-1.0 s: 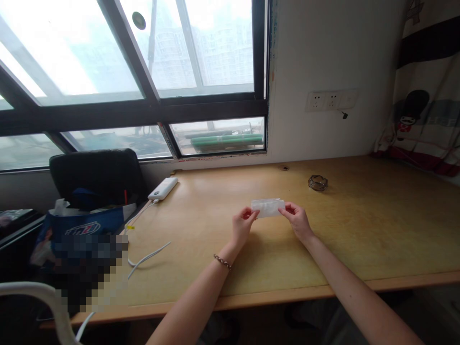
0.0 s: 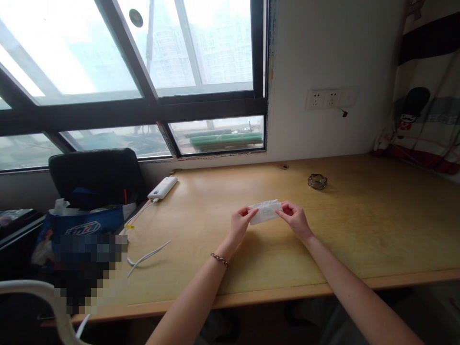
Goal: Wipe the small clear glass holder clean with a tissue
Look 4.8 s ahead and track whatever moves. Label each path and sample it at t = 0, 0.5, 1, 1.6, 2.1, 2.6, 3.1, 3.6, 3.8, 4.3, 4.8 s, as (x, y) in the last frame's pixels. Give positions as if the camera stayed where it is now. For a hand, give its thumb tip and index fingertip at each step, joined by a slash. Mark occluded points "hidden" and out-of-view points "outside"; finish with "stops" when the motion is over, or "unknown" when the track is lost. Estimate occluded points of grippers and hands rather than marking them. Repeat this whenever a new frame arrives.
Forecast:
folded white tissue: (265, 212) (266, 212) (272, 212) (260, 203) (258, 204) (259, 204) (265, 208) (272, 198) (269, 196) (258, 210) (267, 217)
left hand: (257, 211)/(256, 215) (257, 211)/(252, 210) (267, 220)/(264, 222) (260, 212)/(256, 213) (261, 213)/(256, 214) (270, 224)/(271, 212) (271, 222)/(278, 225) (264, 215)/(267, 222) (259, 210)/(265, 213) (252, 207)/(259, 205) (265, 221)/(265, 213)
right hand: (278, 211)/(281, 212) (279, 210)/(280, 209) (286, 203)/(288, 196) (274, 216)/(262, 217) (281, 208)/(265, 208) (283, 207)/(264, 210) (291, 200)/(270, 201) (295, 198)/(282, 191) (271, 224)/(266, 205) (264, 231)/(260, 211) (280, 210)/(282, 202)

